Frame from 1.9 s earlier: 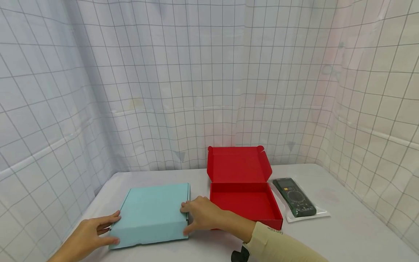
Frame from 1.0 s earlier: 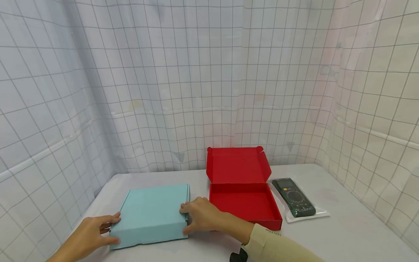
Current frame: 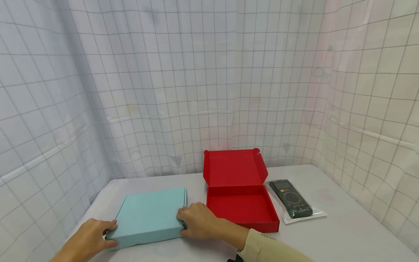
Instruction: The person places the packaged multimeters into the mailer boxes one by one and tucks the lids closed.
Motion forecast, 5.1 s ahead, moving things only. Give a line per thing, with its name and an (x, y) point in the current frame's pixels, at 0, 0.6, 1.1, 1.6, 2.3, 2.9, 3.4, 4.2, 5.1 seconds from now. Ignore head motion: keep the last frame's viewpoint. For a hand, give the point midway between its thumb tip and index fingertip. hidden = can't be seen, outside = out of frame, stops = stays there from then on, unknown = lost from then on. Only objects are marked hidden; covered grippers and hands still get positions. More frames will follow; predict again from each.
light blue mailer box: (150, 217) (150, 218) (154, 213) (159, 203) stops
left hand: (112, 236) (110, 233) (112, 223) (120, 212) (120, 205) (134, 189) (150, 183) (174, 186) (199, 202)
right hand: (172, 226) (172, 222) (179, 216) (181, 208) (183, 202) (196, 186) (211, 179) (240, 175) (269, 182)

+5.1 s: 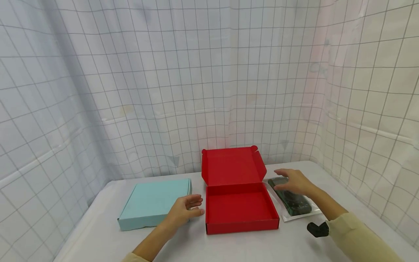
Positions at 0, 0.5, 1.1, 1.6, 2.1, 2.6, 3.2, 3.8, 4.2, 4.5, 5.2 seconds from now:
multimeter in plastic bag: (291, 198) (291, 198) (290, 198) (290, 198) (293, 194) (296, 186) (301, 174) (289, 172) (276, 170) (268, 173) (254, 185)
left hand: (197, 203) (202, 210) stops
right hand: (267, 180) (274, 185) (276, 191) (277, 193) (281, 187) (284, 180) (288, 168) (274, 167) (263, 169) (257, 172) (243, 185)

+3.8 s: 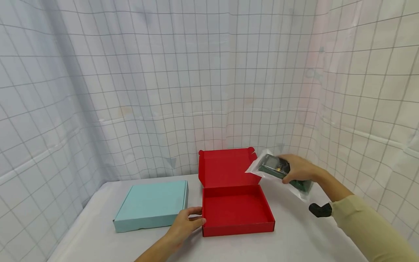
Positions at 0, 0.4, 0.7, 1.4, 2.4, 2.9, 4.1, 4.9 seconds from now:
multimeter in plastic bag: (285, 173) (273, 172) (265, 174) (252, 186) (241, 198) (236, 201) (234, 206) (236, 209)
right hand: (271, 169) (260, 171) (254, 174) (240, 187) (229, 198) (224, 202) (220, 207) (223, 209)

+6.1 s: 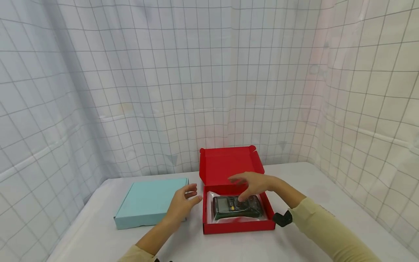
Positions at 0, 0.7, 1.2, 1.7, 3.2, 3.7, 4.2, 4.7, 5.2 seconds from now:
left hand: (193, 190) (180, 172) (185, 164) (196, 167) (201, 169) (201, 175) (203, 180) (202, 184) (201, 185)
right hand: (226, 189) (241, 161) (249, 158) (250, 160) (249, 163) (251, 167) (252, 172) (253, 178) (254, 182)

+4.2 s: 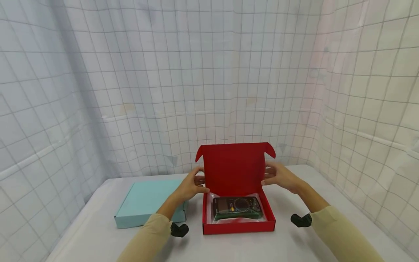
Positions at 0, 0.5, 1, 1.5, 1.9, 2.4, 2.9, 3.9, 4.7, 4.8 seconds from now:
red mailer box: (236, 191) (236, 191) (236, 191) (236, 191) (236, 191) (236, 191) (236, 191) (238, 211) stops
left hand: (203, 180) (203, 185) (201, 186) (197, 185) (198, 188) (198, 192) (195, 187) (197, 196) (198, 200) (198, 201)
right hand: (252, 173) (253, 179) (254, 183) (259, 181) (261, 180) (259, 186) (264, 183) (263, 195) (263, 200) (263, 201)

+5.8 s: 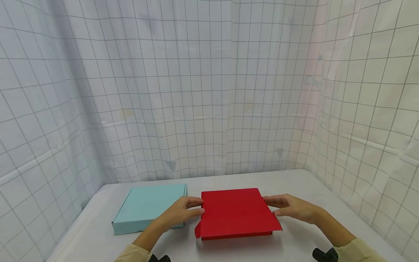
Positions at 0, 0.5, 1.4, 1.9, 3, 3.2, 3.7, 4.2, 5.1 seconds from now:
left hand: (198, 206) (199, 210) (200, 214) (197, 218) (194, 238) stops
right hand: (260, 205) (257, 207) (256, 214) (238, 219) stops

